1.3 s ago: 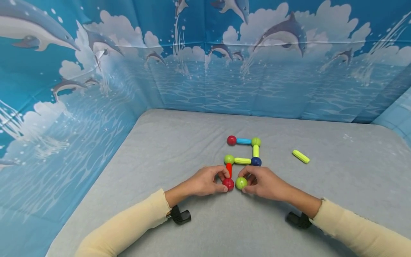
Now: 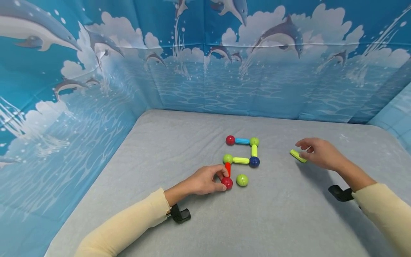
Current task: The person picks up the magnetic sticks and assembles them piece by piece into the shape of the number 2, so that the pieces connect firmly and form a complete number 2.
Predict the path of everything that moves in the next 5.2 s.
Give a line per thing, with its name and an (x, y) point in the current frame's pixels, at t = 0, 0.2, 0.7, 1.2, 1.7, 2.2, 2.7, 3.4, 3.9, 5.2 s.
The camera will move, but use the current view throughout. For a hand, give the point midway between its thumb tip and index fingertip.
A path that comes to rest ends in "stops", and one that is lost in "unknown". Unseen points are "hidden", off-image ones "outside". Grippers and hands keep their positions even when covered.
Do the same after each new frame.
lime green magnetic ball: (242, 181) (242, 181) (242, 181) (242, 181) (242, 181) (242, 181) (240, 179) (237, 177) (237, 177) (266, 187)
lime green magnetic stick: (298, 156) (298, 156) (297, 156) (297, 165) (276, 187) (255, 191) (244, 188) (241, 186) stops
right hand: (303, 151) (304, 155) (303, 156) (302, 166) (280, 189) (261, 193) (251, 189) (248, 188) (241, 178) (270, 187)

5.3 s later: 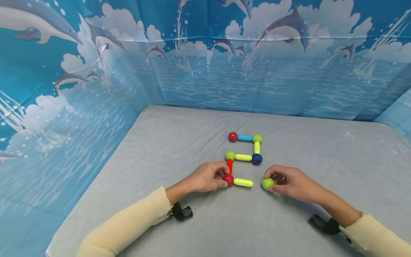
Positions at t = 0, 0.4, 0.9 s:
lime green magnetic ball: (267, 184) (262, 184) (259, 185)
right hand: (272, 184) (267, 184) (263, 185)

